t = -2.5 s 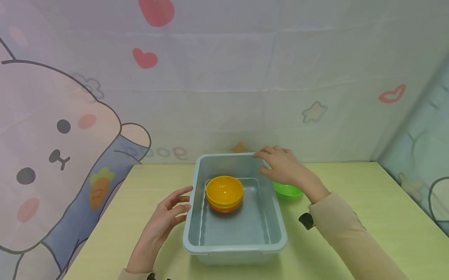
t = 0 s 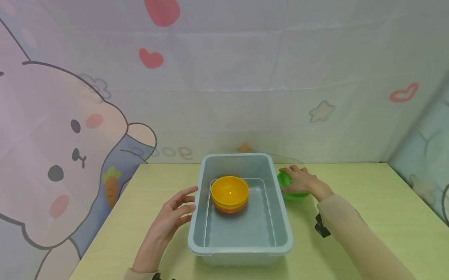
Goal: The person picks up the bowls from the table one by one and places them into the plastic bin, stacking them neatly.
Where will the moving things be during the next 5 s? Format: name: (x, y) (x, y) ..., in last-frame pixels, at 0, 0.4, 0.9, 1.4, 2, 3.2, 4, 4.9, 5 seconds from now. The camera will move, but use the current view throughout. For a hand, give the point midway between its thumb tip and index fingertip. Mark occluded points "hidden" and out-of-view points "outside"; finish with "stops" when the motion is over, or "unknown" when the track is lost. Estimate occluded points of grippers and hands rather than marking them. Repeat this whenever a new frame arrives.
green plastic bowl: (294, 186) (294, 186) (294, 186) (294, 185) (294, 186) (296, 178) (298, 176) (289, 169) (286, 168)
right hand: (274, 178) (273, 178) (273, 178) (274, 178) (274, 178) (276, 173) (277, 172) (268, 166) (265, 165)

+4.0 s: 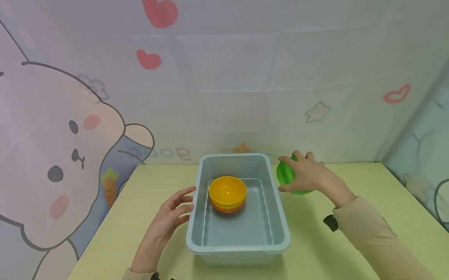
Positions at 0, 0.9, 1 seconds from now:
green plastic bowl: (295, 176) (285, 169) (283, 168)
right hand: (274, 171) (265, 165) (263, 165)

